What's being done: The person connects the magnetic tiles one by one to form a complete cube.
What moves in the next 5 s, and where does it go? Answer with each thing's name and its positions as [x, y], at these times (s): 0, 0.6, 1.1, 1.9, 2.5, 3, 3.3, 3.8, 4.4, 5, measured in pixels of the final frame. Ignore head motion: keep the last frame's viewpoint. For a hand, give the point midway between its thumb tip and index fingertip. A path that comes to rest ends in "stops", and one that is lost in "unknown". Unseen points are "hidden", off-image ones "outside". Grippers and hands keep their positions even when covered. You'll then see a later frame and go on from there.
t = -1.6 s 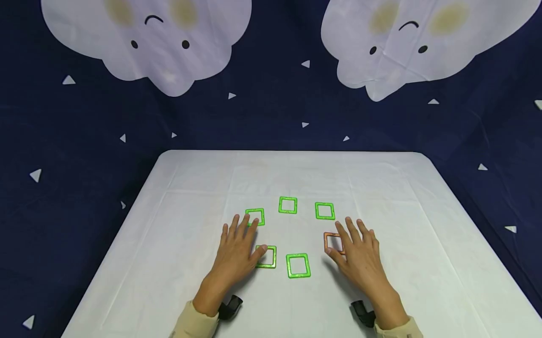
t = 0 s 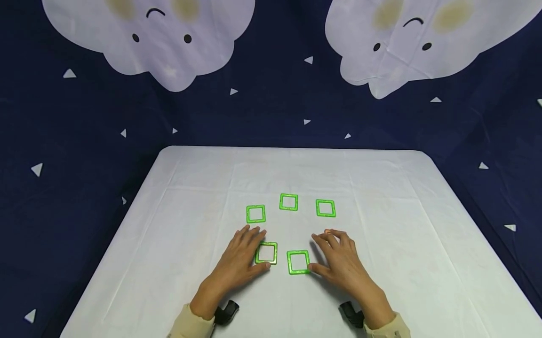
left hand: [268, 249] [264, 251] [263, 252] [262, 252] [262, 256] [261, 258] stops

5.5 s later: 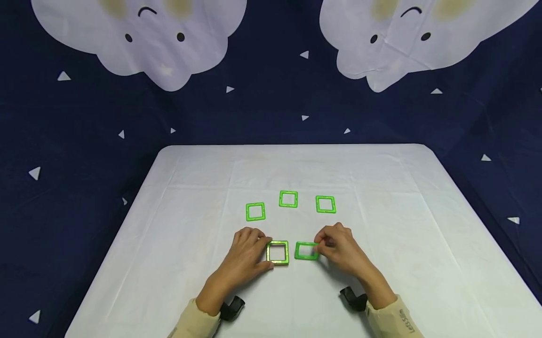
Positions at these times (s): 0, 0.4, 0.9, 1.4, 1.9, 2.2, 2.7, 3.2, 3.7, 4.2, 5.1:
green square magnetic tile: [278, 253] [285, 252] [292, 256] stops
green square magnetic tile: [307, 251] [312, 244] [309, 238] [300, 237] [293, 239] stops
left hand: [274, 253] [280, 253] [287, 257] [288, 258] [282, 258] [281, 260] [282, 260] [281, 248] [286, 237] stops
right hand: [317, 248] [322, 242] [320, 237] [309, 236] [303, 237] [300, 238] [299, 238] [301, 239] [301, 238] [301, 238] [318, 229]

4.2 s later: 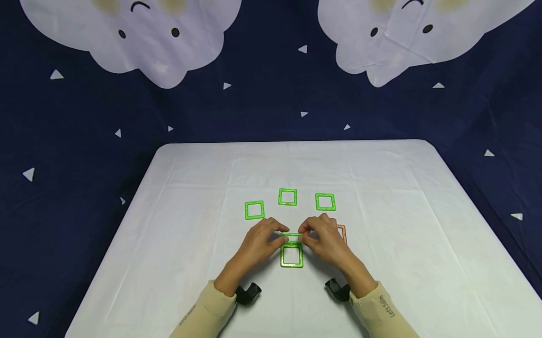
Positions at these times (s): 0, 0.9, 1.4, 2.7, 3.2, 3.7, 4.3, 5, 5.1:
green square magnetic tile: [291, 238] [291, 239] [289, 240] [280, 244] stops
left hand: [289, 236] [287, 237] [285, 239] [277, 248] stops
right hand: [300, 237] [317, 227] [333, 208] [330, 198] [331, 198] [332, 197] [334, 197] [335, 204] [336, 204]

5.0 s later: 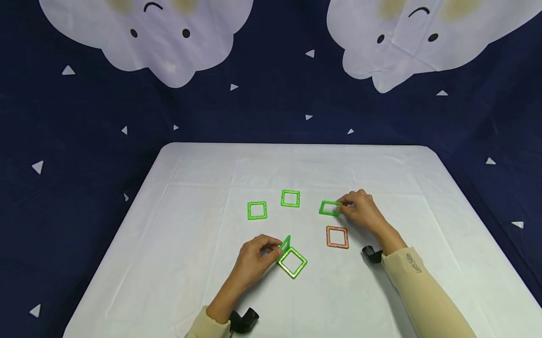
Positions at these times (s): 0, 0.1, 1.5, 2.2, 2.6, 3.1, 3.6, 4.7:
green square magnetic tile: [330, 208] [331, 208] [311, 240] [305, 245] [302, 246] stops
left hand: [283, 249] [283, 249] [285, 249] [284, 251] [284, 251] [283, 251] [283, 252] [291, 238]
right hand: [339, 206] [339, 206] [320, 241] [313, 244] [311, 247] [307, 251] [306, 252] [307, 245]

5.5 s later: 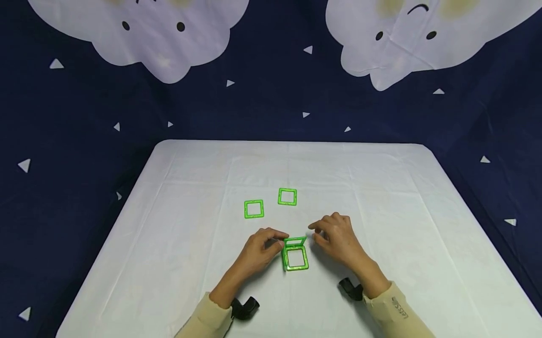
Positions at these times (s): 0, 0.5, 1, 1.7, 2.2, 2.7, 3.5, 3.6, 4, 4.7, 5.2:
green square magnetic tile: [287, 196] [287, 196] [287, 196] [288, 197] [287, 197] [288, 198] [288, 201] [289, 201] [288, 202] [299, 206] [303, 217]
right hand: [313, 232] [301, 201] [296, 194] [294, 194] [294, 194] [295, 193] [295, 199] [295, 199] [295, 200] [306, 210] [309, 222]

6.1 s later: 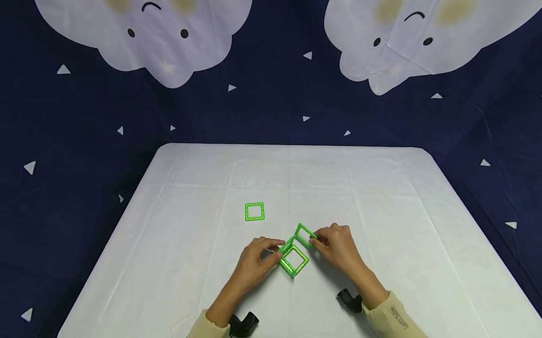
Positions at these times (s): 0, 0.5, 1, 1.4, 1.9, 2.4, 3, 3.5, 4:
right hand: [312, 241] [312, 247] [312, 251] [310, 252] [309, 250] [308, 249] [308, 243] [307, 241] [305, 238]

